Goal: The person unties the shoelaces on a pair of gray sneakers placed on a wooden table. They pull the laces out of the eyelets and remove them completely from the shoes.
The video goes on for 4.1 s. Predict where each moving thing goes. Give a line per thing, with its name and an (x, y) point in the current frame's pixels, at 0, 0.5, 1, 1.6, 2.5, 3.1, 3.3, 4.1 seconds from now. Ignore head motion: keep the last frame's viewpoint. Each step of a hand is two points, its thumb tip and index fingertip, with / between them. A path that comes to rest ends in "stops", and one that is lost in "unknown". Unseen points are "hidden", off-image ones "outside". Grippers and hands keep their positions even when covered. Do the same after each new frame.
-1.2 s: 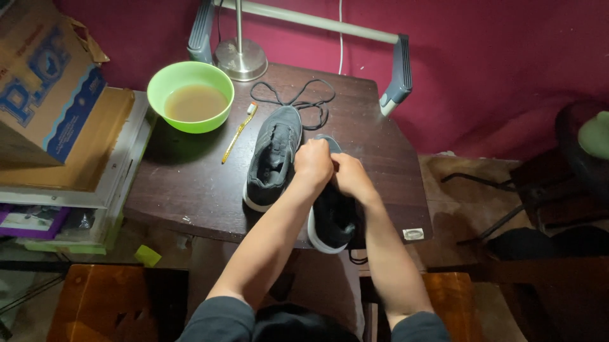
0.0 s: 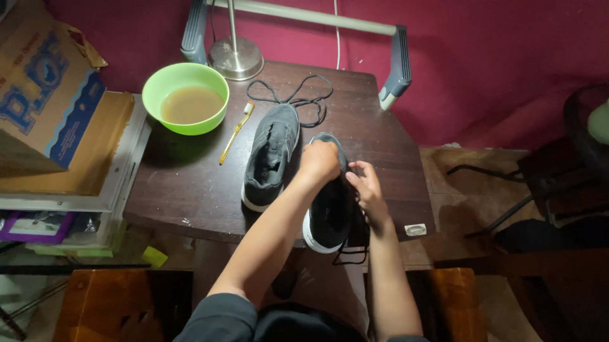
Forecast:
gray sneaker: (327, 198) (321, 199) (318, 193) (320, 184) (319, 182) stops
dark shoelace: (360, 233) (348, 229) (367, 198) (365, 84) (290, 99) (282, 87) (288, 31) (280, 85)
dark shoelace: (295, 100) (295, 100) (295, 100) (295, 100) (295, 100) (275, 88) (285, 34) (271, 88)
left hand: (331, 159)/(328, 157) (323, 164)/(319, 159) (369, 179)/(374, 169) (323, 249)/(328, 223) (318, 248)/(324, 220) (319, 237)/(324, 219) (309, 225)/(324, 219) (313, 234)/(324, 216)
right hand: (350, 172)/(352, 162) (333, 184)/(334, 165) (358, 195)/(352, 196) outside/(405, 16) (305, 119)/(297, 85) (299, 79)/(295, 76) (310, 44)/(307, 36) (291, 98)/(291, 75)

